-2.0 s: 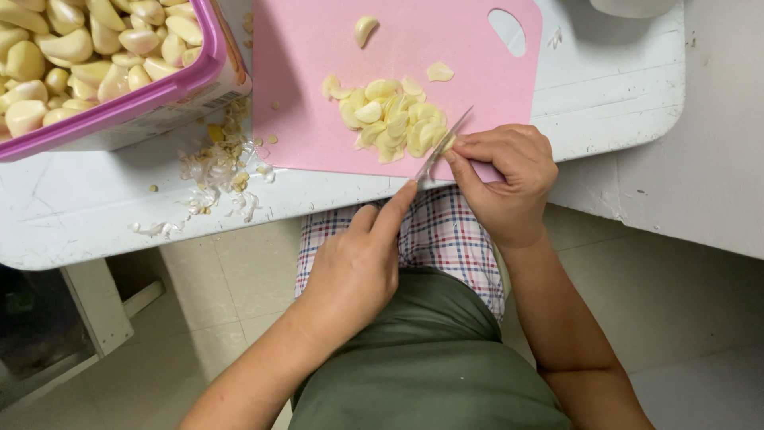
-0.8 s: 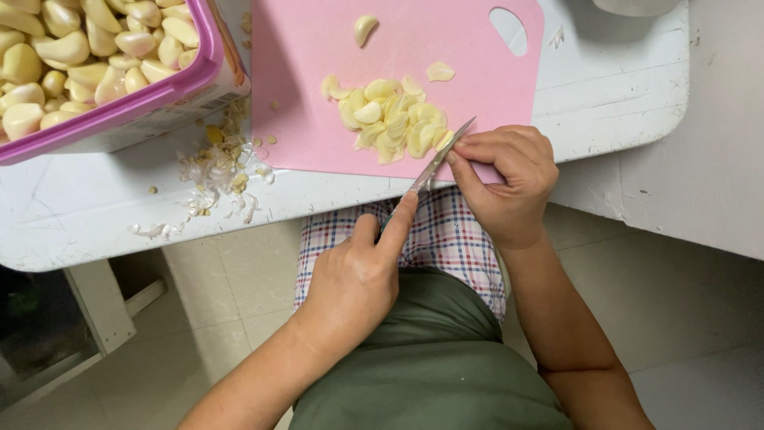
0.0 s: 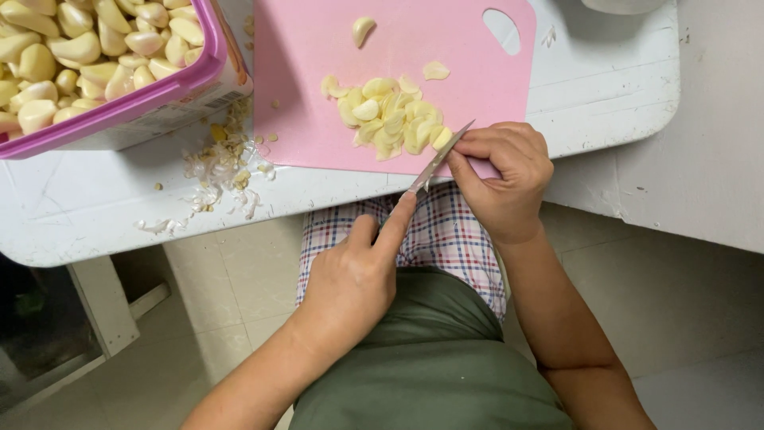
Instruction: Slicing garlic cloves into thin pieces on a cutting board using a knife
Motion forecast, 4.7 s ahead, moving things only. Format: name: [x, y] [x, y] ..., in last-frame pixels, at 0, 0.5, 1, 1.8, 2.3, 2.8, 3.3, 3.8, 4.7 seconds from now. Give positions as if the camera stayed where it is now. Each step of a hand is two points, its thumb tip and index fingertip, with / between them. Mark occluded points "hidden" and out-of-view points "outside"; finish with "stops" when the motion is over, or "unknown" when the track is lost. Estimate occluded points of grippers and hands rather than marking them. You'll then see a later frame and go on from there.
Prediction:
small paring knife: [418, 184] [413, 188] [416, 182] [422, 178] [413, 189] [416, 180] [422, 159] [407, 175] [412, 190]
left hand: [380, 248]/[411, 195] [376, 254]/[407, 201] [379, 248]/[409, 194] [378, 244]/[411, 191] [374, 252]/[405, 201] [375, 244]/[409, 192] [382, 213]/[411, 168] [371, 222]/[393, 182] [373, 251]/[406, 202]

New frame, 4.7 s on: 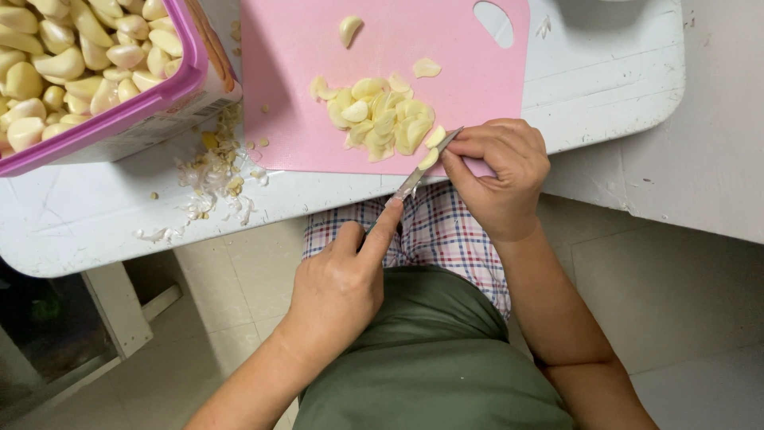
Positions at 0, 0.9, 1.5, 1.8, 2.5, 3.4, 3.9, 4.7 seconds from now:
small paring knife: [405, 191] [404, 189] [402, 185] [406, 179] [414, 160] [400, 180] [393, 171] [405, 181]
left hand: [368, 253]/[398, 203] [366, 247]/[402, 197] [363, 247]/[398, 196] [367, 240]/[401, 190] [375, 218]/[400, 170] [364, 240]/[390, 189] [366, 225]/[383, 181] [376, 228]/[394, 190]
right hand: [441, 144]/[449, 149] [439, 144]/[448, 150] [440, 143]/[446, 149] [438, 142]/[446, 146] [429, 142]/[437, 137] [431, 142]/[438, 141] [434, 146]/[448, 144] [433, 141]/[438, 139]

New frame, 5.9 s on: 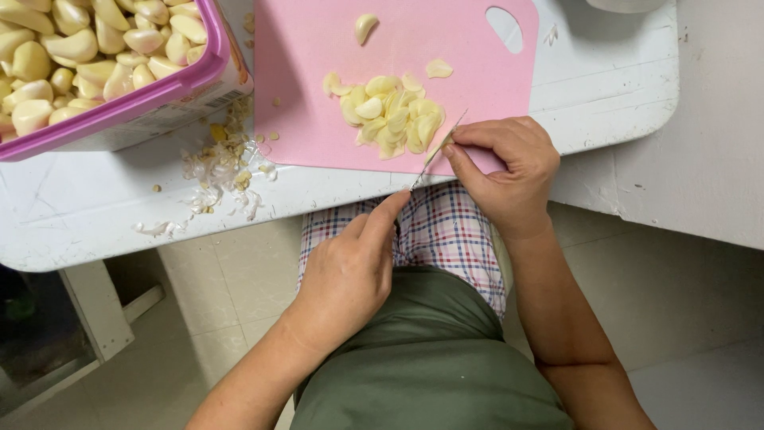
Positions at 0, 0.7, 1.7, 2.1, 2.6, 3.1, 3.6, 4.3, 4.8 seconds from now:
small paring knife: [417, 182] [419, 179] [420, 176] [426, 167] [410, 174] [415, 182] [418, 178] [431, 162] [422, 171]
left hand: [382, 234]/[405, 191] [384, 232]/[408, 191] [387, 227]/[411, 189] [389, 222]/[414, 178] [377, 223]/[400, 182] [379, 233]/[406, 195] [382, 229]/[408, 191] [397, 217]/[421, 173] [385, 227]/[412, 180]

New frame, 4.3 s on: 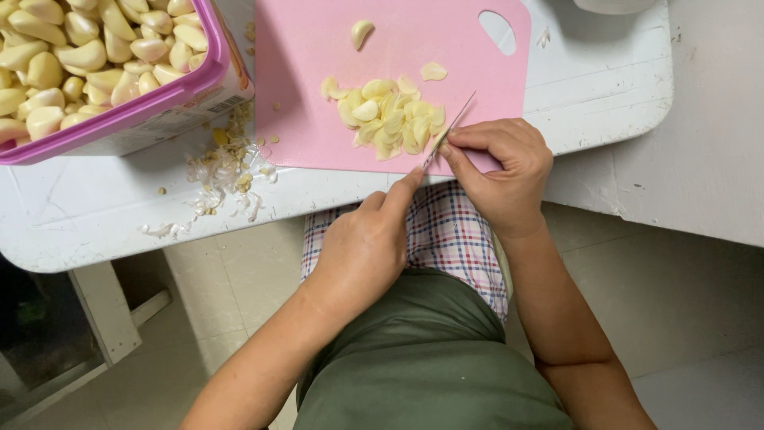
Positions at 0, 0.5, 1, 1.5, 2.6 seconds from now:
small paring knife: [426, 162] [417, 172] [411, 179] [412, 185] [428, 159]
left hand: [393, 216]/[416, 174] [381, 226]/[407, 180] [377, 230]/[400, 187] [377, 239]/[401, 195] [394, 210]/[418, 166]

